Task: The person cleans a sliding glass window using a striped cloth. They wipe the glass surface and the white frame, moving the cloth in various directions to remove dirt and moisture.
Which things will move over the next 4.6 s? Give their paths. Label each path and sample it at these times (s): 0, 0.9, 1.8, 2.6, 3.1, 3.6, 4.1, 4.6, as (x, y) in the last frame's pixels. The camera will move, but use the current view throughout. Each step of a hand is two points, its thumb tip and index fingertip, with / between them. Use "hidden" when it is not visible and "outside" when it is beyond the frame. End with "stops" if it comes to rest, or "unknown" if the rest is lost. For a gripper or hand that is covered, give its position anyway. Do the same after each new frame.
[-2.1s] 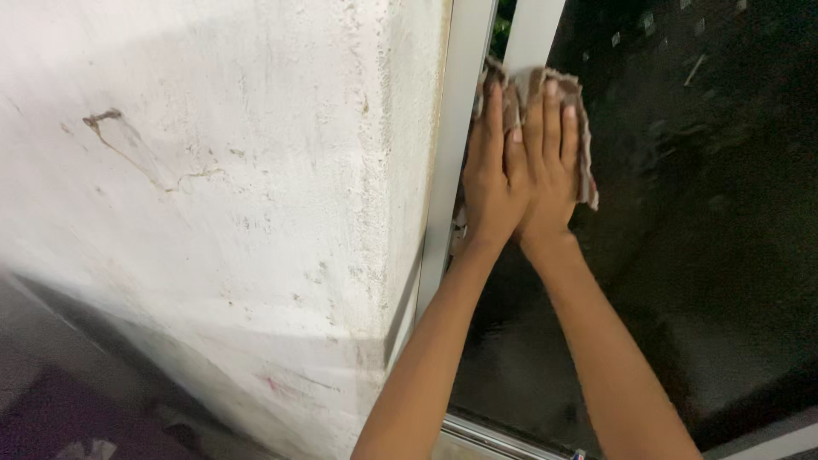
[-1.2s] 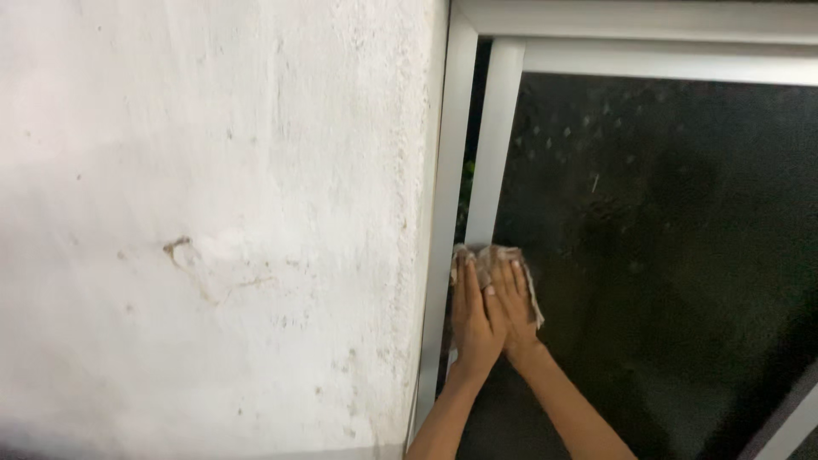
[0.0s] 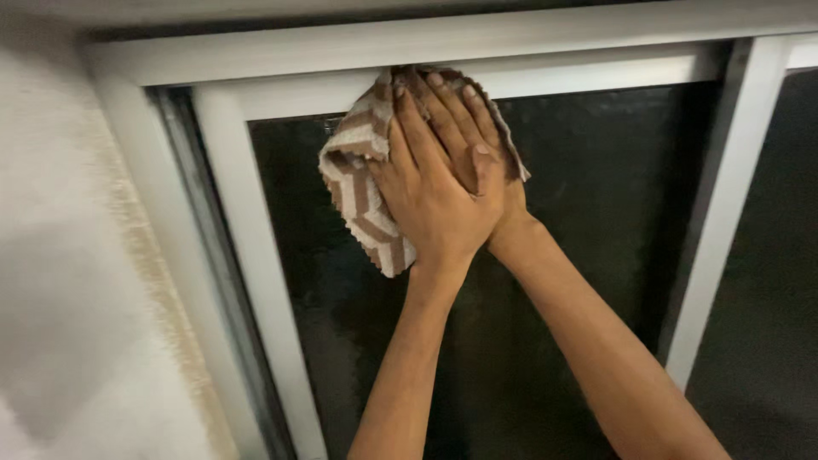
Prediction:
brown and white striped cloth: (412, 160) (613, 146) (497, 147) (435, 168) (578, 154) (591, 214) (410, 276) (406, 355)
left hand: (485, 146)/(404, 94) (669, 163)/(671, 102) (512, 162)/(514, 104) (456, 191)/(432, 123) (599, 171)/(604, 109) (619, 230)/(630, 183) (427, 305)/(418, 254) (421, 383)/(396, 331)
right hand: (423, 148)/(410, 98) (585, 156)/(654, 105) (467, 157)/(528, 99) (432, 189)/(445, 131) (550, 167)/(604, 109) (575, 223)/(626, 187) (418, 292)/(430, 255) (414, 377)/(412, 341)

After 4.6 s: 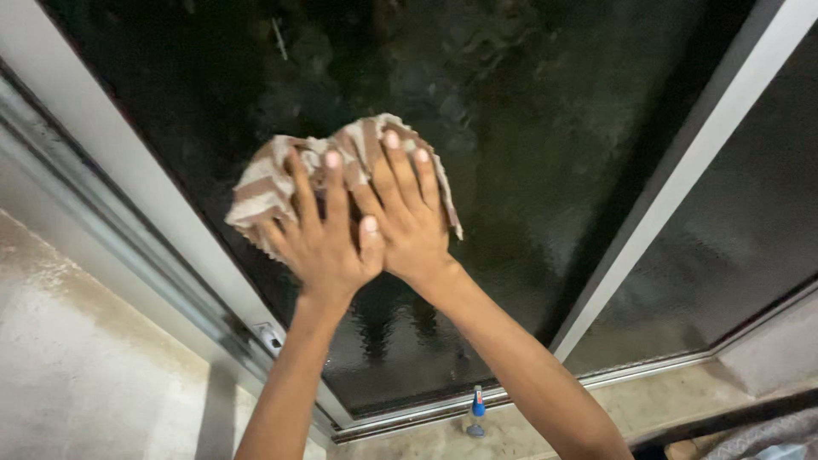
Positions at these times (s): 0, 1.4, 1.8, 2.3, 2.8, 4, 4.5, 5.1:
brown and white striped cloth: (345, 183) (484, 197) (356, 210) (358, 269) (447, 230) (392, 275) (309, 328) (418, 320)
left hand: (367, 213)/(330, 154) (493, 217)/(503, 172) (358, 235)/(334, 185) (368, 289)/(331, 262) (460, 247)/(424, 217) (389, 296)/(381, 261) (314, 345)/(304, 321) (427, 335)/(410, 306)
right hand: (357, 208)/(353, 166) (467, 203)/(520, 173) (366, 225)/(390, 197) (363, 281)/(380, 246) (462, 240)/(479, 213) (395, 284)/(418, 259) (308, 337)/(327, 302) (433, 321)/(468, 307)

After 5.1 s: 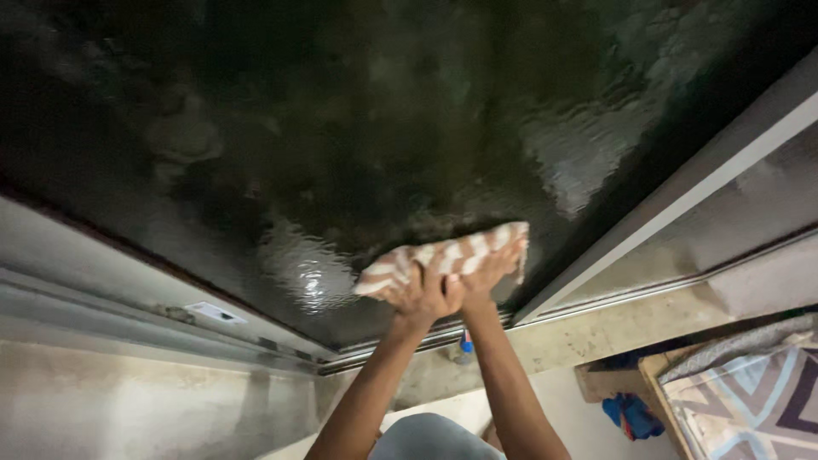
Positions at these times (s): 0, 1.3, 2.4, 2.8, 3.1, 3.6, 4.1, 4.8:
brown and white striped cloth: (445, 261) (444, 206) (414, 181) (540, 193) (554, 216) (538, 158) (440, 115) (424, 133)
left hand: (454, 275)/(437, 247) (442, 239)/(429, 192) (434, 213)/(406, 179) (551, 219)/(533, 178) (558, 234)/(551, 205) (538, 184)/(536, 134) (441, 158)/(415, 98) (436, 164)/(397, 114)
right hand: (456, 260)/(495, 249) (444, 208)/(505, 183) (440, 191)/(475, 156) (544, 202)/(601, 174) (540, 213)/(597, 196) (505, 167)/(563, 128) (436, 136)/(487, 99) (437, 150)/(471, 103)

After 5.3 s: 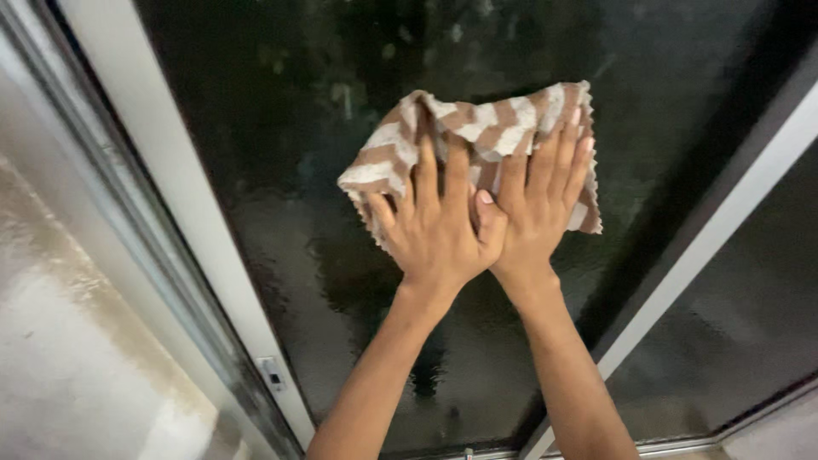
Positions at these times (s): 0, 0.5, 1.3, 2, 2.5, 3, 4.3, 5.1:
brown and white striped cloth: (473, 156) (548, 173) (455, 41) (514, 45) (621, 53) (615, 182) (480, 452) outside
left hand: (481, 193)/(453, 131) (549, 204)/(551, 140) (430, 64)/outside (501, 67)/outside (610, 67)/(610, 2) (597, 215)/(593, 171) outside/(462, 449) outside
right hand: (482, 182)/(522, 133) (551, 191)/(600, 141) (454, 56)/(504, 16) (514, 65)/(579, 1) (621, 73)/(677, 30) (608, 212)/(677, 170) outside/(525, 452) outside

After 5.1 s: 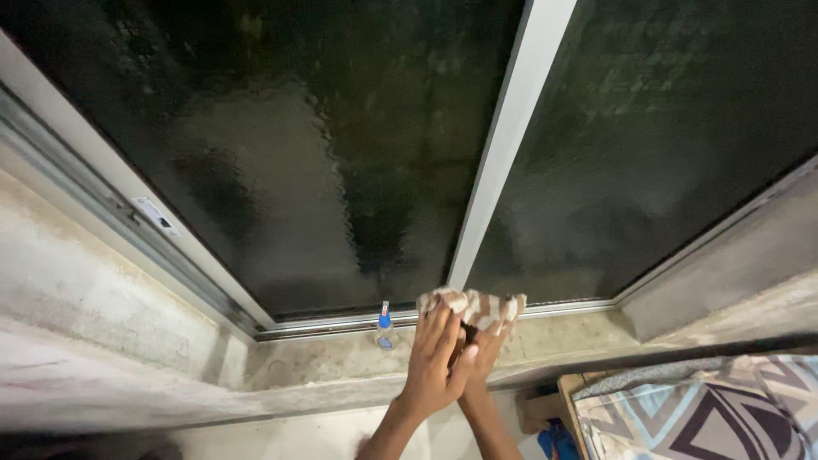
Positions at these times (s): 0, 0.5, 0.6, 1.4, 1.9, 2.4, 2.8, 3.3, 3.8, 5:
brown and white striped cloth: (470, 310) (494, 185) (500, 163) outside outside (496, 91) (486, 156) (540, 33) outside outside
left hand: (472, 349)/(456, 309) (510, 230)/(493, 184) (511, 207)/(498, 162) outside outside (494, 139)/(483, 94) (486, 189)/(479, 155) (533, 85)/(531, 29) outside outside
right hand: (452, 330)/(480, 308) (476, 206)/(503, 181) (482, 179)/(508, 155) outside outside (478, 112)/(504, 86) (467, 173)/(490, 155) (508, 61)/(547, 20) outside outside

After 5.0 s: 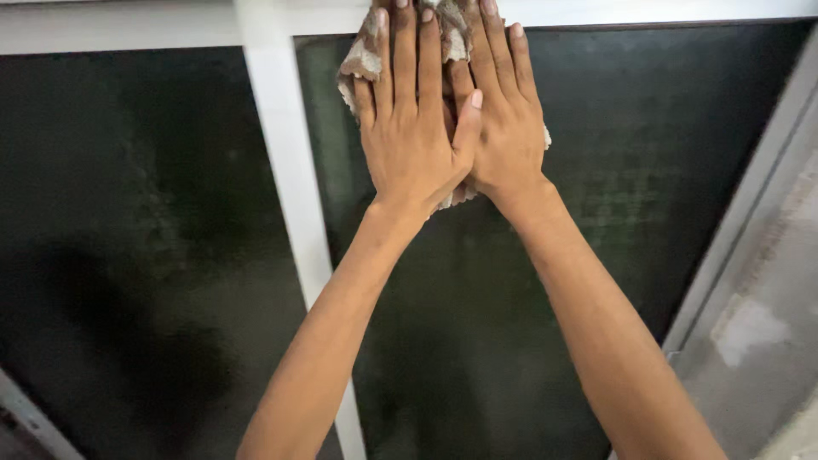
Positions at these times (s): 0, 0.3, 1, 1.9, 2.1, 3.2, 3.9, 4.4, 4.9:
brown and white striped cloth: (437, 83) (531, 89) (762, 112) (606, 169) (505, 186) (434, 209) (600, 235) (670, 250) (607, 281)
left hand: (473, 91)/(423, 16) (566, 103)/(528, 31) (797, 137)/(789, 73) (613, 189)/(601, 130) (515, 206)/(490, 146) (474, 238)/(426, 180) (641, 259)/(614, 208) (708, 273)/(689, 229) (650, 304)/(632, 254)
right hand: (446, 89)/(450, 39) (538, 99)/(548, 45) (740, 126)/(798, 76) (589, 177)/(634, 133) (499, 195)/(534, 149) (423, 234)/(431, 188) (575, 266)/(599, 227) (632, 272)/(667, 242) (563, 305)/(588, 274)

